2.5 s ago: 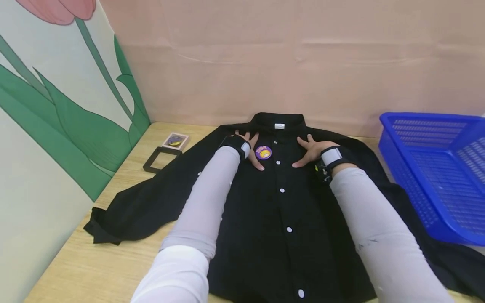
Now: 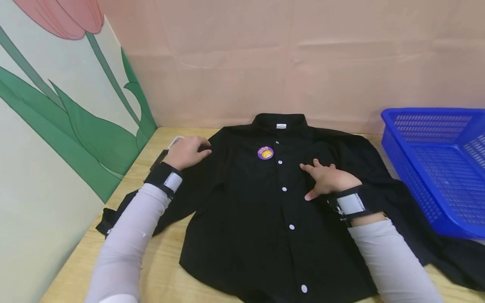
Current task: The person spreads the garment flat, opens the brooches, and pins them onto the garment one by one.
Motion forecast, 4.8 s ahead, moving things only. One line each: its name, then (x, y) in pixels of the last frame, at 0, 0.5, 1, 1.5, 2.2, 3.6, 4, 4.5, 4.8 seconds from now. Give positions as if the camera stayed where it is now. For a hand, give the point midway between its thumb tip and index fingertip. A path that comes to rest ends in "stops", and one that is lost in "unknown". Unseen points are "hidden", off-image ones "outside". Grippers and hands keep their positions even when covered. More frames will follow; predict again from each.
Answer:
gray-blue and yellow round brooch: hidden hidden hidden (181, 145) (181, 144) (177, 139) (177, 138) (181, 133) (190, 132)

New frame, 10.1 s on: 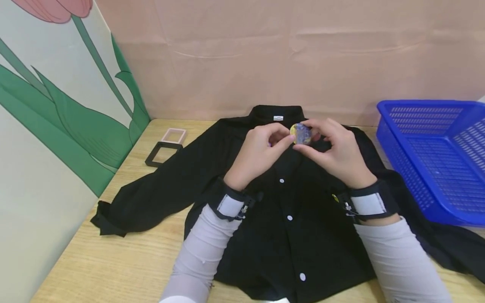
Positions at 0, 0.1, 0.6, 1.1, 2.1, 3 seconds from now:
gray-blue and yellow round brooch: (300, 135) (299, 135) (293, 142) (293, 139) (290, 142) (273, 142)
left hand: (305, 137) (304, 138) (299, 139) (302, 137) (303, 142) (284, 142)

